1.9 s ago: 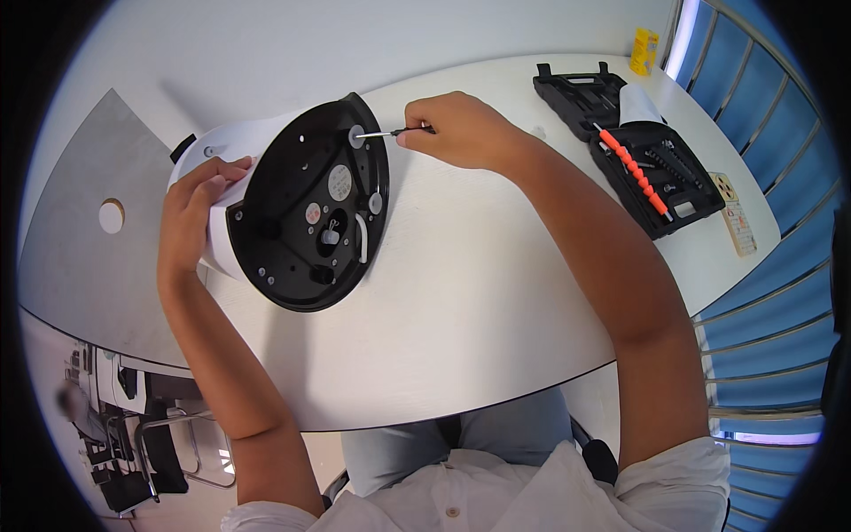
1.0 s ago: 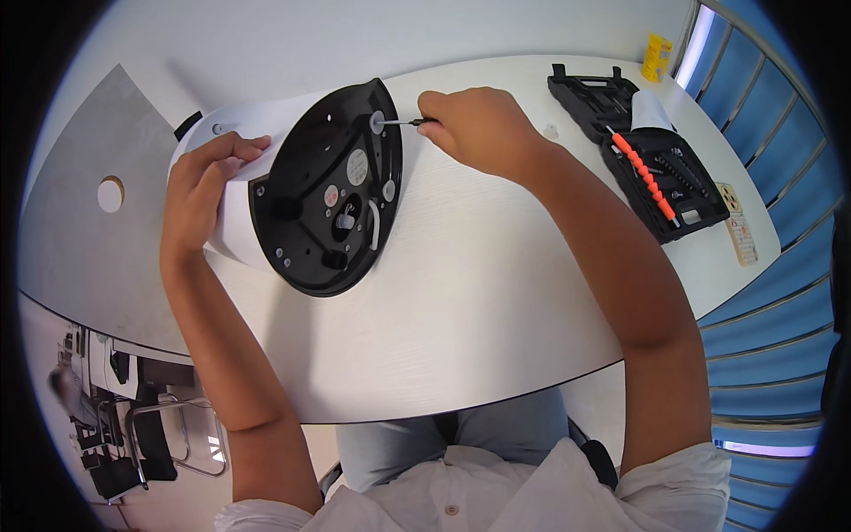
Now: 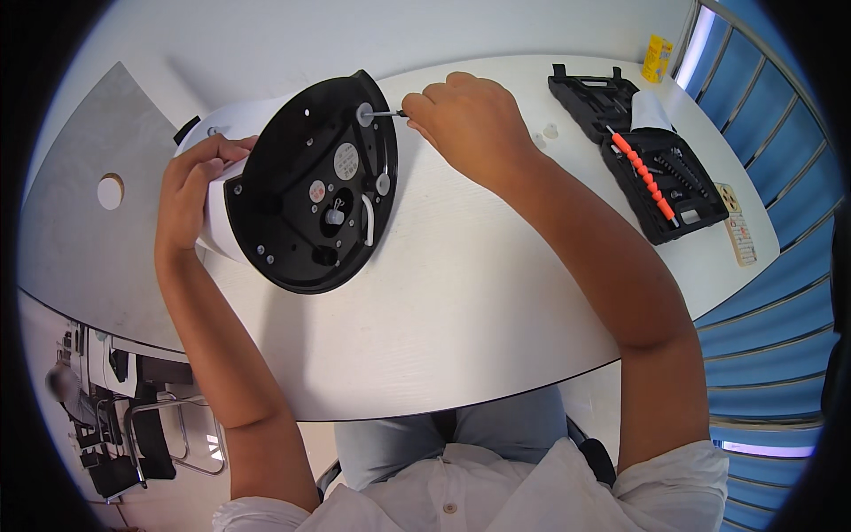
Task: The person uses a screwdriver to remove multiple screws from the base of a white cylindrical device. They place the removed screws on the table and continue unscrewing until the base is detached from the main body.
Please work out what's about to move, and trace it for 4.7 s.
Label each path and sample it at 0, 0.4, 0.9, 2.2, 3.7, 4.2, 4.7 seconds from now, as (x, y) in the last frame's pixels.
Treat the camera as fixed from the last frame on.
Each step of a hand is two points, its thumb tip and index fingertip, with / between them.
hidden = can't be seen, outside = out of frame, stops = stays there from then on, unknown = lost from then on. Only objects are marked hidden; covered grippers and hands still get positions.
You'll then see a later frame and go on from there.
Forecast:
right hand: (410, 124)/(424, 113) (417, 137)/(447, 147) (416, 126)/(436, 128) (419, 128)/(428, 112) (441, 113)/(436, 113) (439, 112)/(428, 108) (435, 113)/(424, 117)

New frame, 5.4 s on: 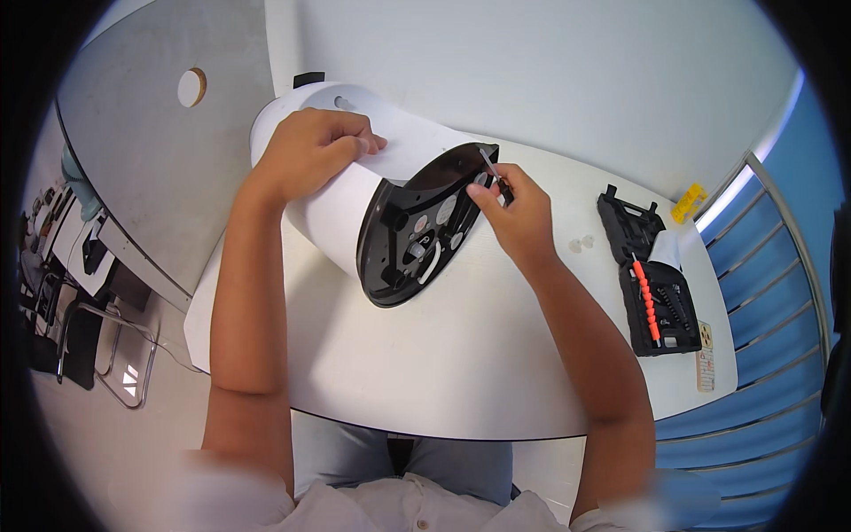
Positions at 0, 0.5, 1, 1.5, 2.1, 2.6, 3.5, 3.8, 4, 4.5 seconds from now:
white cylindrical device with black base: (379, 193) (380, 194) (380, 194) (375, 197) (391, 205) (389, 200) (397, 210) stops
black-handled screwdriver: (501, 182) (550, 174) (583, 215) (504, 222) (492, 255) (485, 253) (482, 258) (487, 256) (483, 257) (479, 256)
translucent round rubber foot: (512, 176) (533, 174) (557, 207) (573, 232) stops
left hand: (359, 147)/(365, 153) (359, 144)/(362, 153) (343, 146)/(355, 155) (342, 146)/(353, 154) (338, 140)/(355, 147) (333, 139)/(350, 143) (346, 147)/(358, 154) stops
right hand: (475, 189)/(487, 181) (533, 180)/(537, 165) (574, 228)/(582, 225) (509, 236)/(512, 229) (503, 263)/(517, 269) (490, 262)/(504, 261) (488, 268)/(499, 272) (492, 264)/(502, 264) (486, 266)/(498, 276) (486, 266)/(497, 269)

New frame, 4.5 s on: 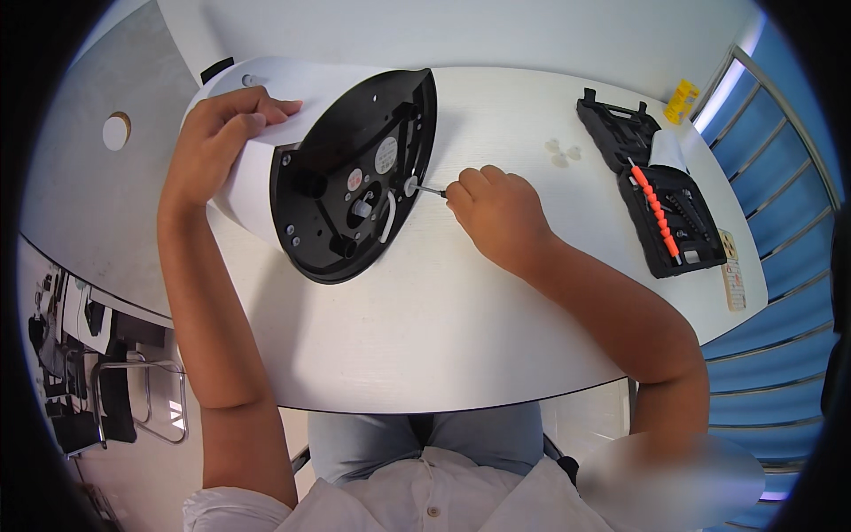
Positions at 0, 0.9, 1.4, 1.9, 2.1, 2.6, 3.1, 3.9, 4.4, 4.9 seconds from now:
white cylindrical device with black base: (323, 166) (321, 166) (321, 166) (321, 166) (321, 166) (316, 163) (315, 163) (310, 157) (298, 159) (306, 159)
black-handled screwdriver: (444, 194) (453, 194) (453, 194) (455, 191) (457, 187) (455, 194) (455, 190) (452, 172) (433, 183) (586, 118)
right hand: (456, 204)/(468, 204) (455, 204)/(473, 201) (464, 206)/(472, 196) (464, 198)/(470, 192) (463, 197)/(470, 187) (467, 204)/(470, 196) (462, 201)/(475, 196) (433, 193)/(453, 172) (427, 192)/(433, 178) (583, 139)/(588, 134)

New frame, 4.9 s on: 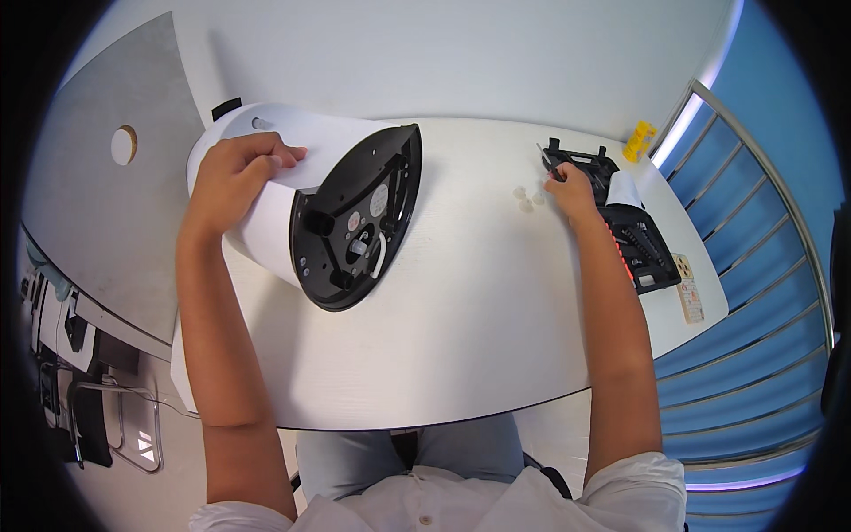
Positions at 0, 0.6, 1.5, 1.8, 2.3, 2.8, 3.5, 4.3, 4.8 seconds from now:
white cylindrical device with black base: (314, 202) (315, 202) (313, 201) (305, 204) (336, 186) (340, 188) (299, 167) (286, 169) (300, 155)
black-handled screwdriver: (549, 165) (540, 195) (508, 167) (431, 210) (477, 171) (456, 182) (456, 195) (397, 261) (401, 255)
left hand: (270, 163)/(282, 170) (267, 168)/(282, 170) (272, 166)/(285, 172) (261, 172)/(276, 176) (262, 204)/(277, 169) (253, 209)/(252, 166) (177, 217)/(185, 168) (212, 190)/(247, 163) (259, 202)/(320, 179)
right hand: (546, 184)/(551, 179) (545, 206)/(549, 199) (498, 155)/(486, 161) (423, 203)/(407, 207) (467, 170)/(455, 150) (444, 186)/(440, 161) (442, 194)/(434, 161) (389, 268)/(360, 231) (393, 263)/(371, 220)

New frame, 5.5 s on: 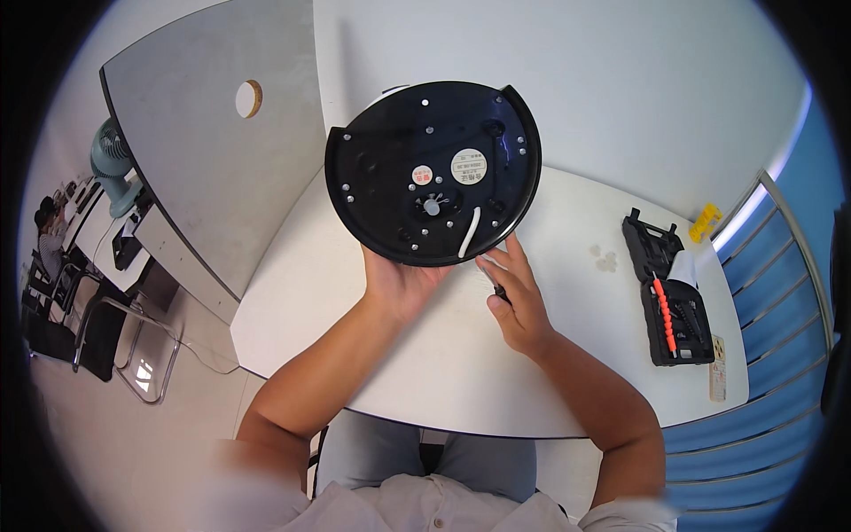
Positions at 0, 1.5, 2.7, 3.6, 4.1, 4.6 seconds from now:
white cylindrical device with black base: (432, 173) (418, 181) (437, 169) (454, 201) (451, 207) (444, 207)
black-handled screwdriver: (500, 291) (536, 254) (547, 187) (531, 256) (530, 255) (504, 277)
left hand: (381, 202)/(432, 191) (386, 219)/(425, 207) (330, 200)/(355, 169) (416, 225)/(399, 165) (405, 220)/(397, 163) (373, 198)/(360, 157)
right hand: (492, 293)/(476, 262) (526, 267)/(528, 252) (548, 197)/(532, 188) (537, 258)/(517, 262) (535, 258)/(514, 257) (504, 285)/(513, 285)

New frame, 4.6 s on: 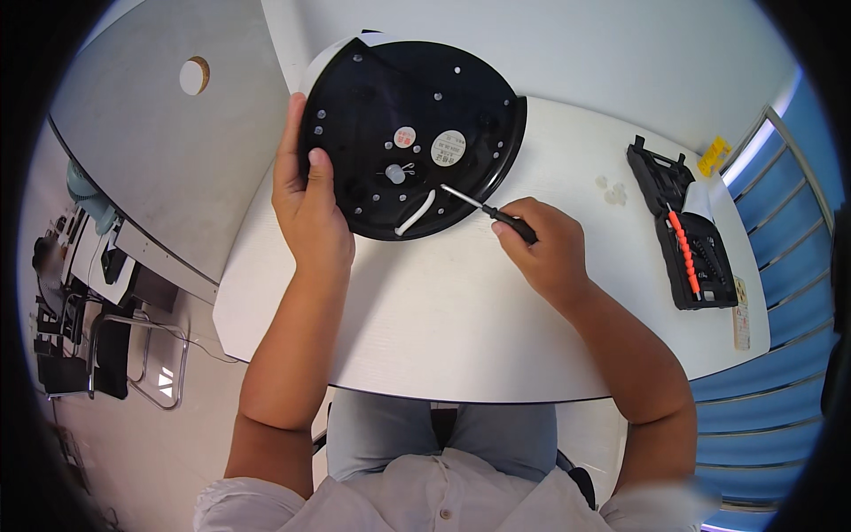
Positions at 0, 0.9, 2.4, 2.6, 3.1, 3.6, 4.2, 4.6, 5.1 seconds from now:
white cylindrical device with black base: (410, 137) (422, 145) (384, 126) (386, 128) (393, 131) (421, 145) stops
black-handled screwdriver: (497, 215) (511, 242) (499, 244) (498, 242) (504, 235) (500, 241) stops
left hand: (319, 139)/(303, 99) (355, 167)/(331, 111) (290, 153)/(272, 119) (291, 152)/(272, 121) (299, 153)/(283, 120) (337, 160)/(311, 119) (338, 161)/(312, 120) stops
right hand: (498, 225)/(509, 223) (517, 255)/(526, 258) (515, 250)/(521, 258) (515, 250)/(521, 257) (508, 254)/(522, 250) (512, 256)/(518, 260) stops

